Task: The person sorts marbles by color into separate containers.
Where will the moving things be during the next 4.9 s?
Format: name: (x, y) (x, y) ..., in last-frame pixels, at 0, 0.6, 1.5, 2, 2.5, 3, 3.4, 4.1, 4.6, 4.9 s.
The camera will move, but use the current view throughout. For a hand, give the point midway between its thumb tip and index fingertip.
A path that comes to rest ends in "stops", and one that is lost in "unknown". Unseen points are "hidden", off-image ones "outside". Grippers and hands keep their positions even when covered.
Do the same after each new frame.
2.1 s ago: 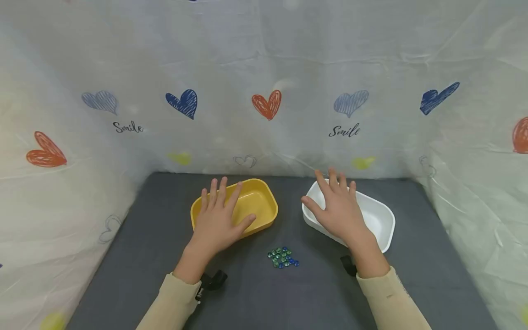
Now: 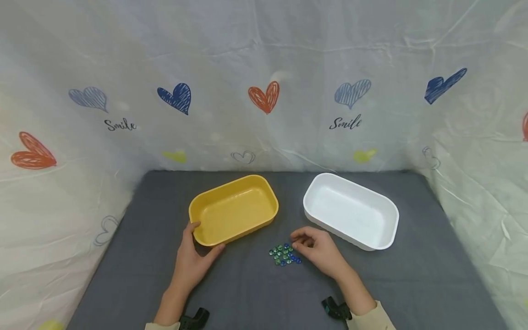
green glass marble: (290, 249) (291, 249) (291, 250) (293, 243) (283, 220) (278, 215) (277, 215) (261, 198) stops
right hand: (289, 243) (288, 248) (289, 248) (291, 242) (279, 219) (270, 213) stops

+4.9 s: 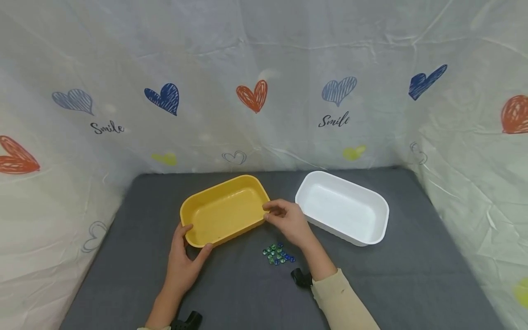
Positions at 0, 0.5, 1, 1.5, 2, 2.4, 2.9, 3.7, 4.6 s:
green glass marble: (274, 247) (274, 247) (274, 247) (274, 247) (274, 247) (274, 247) (272, 246) (271, 246) (269, 235)
right hand: (262, 213) (263, 216) (266, 227) (269, 239) (270, 243) (269, 246) (269, 245) (269, 245) (269, 232)

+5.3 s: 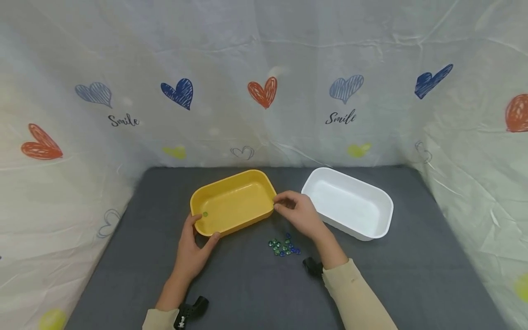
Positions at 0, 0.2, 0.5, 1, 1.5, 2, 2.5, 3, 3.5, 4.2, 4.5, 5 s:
green glass marble: (275, 203) (273, 201) (271, 200) (271, 200) (255, 203) stops
right hand: (272, 204) (271, 202) (269, 202) (269, 203) (269, 203) (269, 204) (269, 204) (269, 204) (268, 203) (272, 222) (271, 230) (269, 238)

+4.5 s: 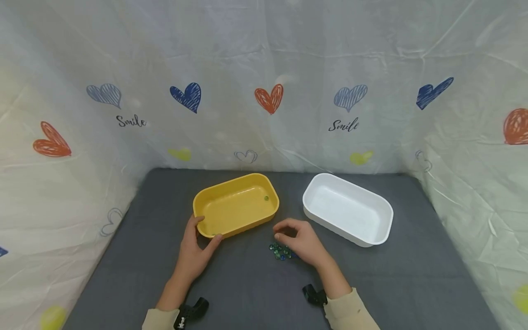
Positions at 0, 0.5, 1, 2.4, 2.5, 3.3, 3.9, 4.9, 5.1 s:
green glass marble: (276, 244) (276, 244) (274, 243) (273, 235) (273, 234) (273, 213) (272, 204) (248, 220) (248, 220)
right hand: (273, 233) (271, 241) (271, 243) (271, 236) (271, 235) (272, 215) (270, 205) stops

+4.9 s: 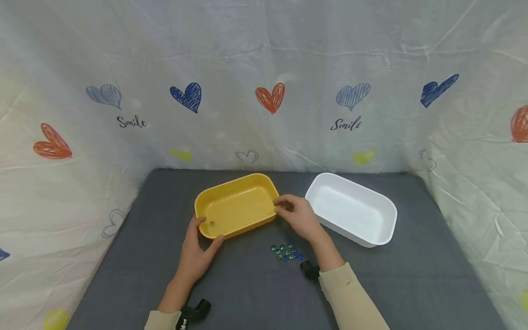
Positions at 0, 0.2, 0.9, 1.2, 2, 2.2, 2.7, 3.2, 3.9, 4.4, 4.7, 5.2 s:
green glass marble: (282, 247) (282, 247) (282, 247) (282, 247) (282, 247) (282, 247) (280, 245) (280, 244) (281, 244) (281, 240) (279, 233) (275, 214)
right hand: (273, 207) (272, 206) (276, 211) (279, 218) (279, 239) (278, 241) (277, 244) (278, 245) (278, 243) (277, 240) (277, 234) (273, 215)

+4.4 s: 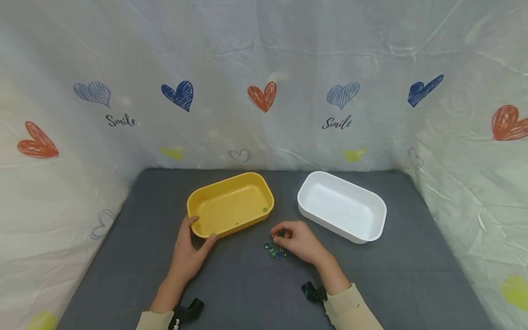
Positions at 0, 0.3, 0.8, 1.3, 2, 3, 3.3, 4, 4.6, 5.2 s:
green glass marble: (273, 237) (271, 230) (267, 211) (260, 203) (251, 193) (251, 193) (251, 193) (251, 193) (251, 193) hidden
right hand: (270, 238) (270, 232) (266, 213) (260, 206) (261, 209) (261, 209) (261, 210) (263, 221) (261, 240) (262, 244)

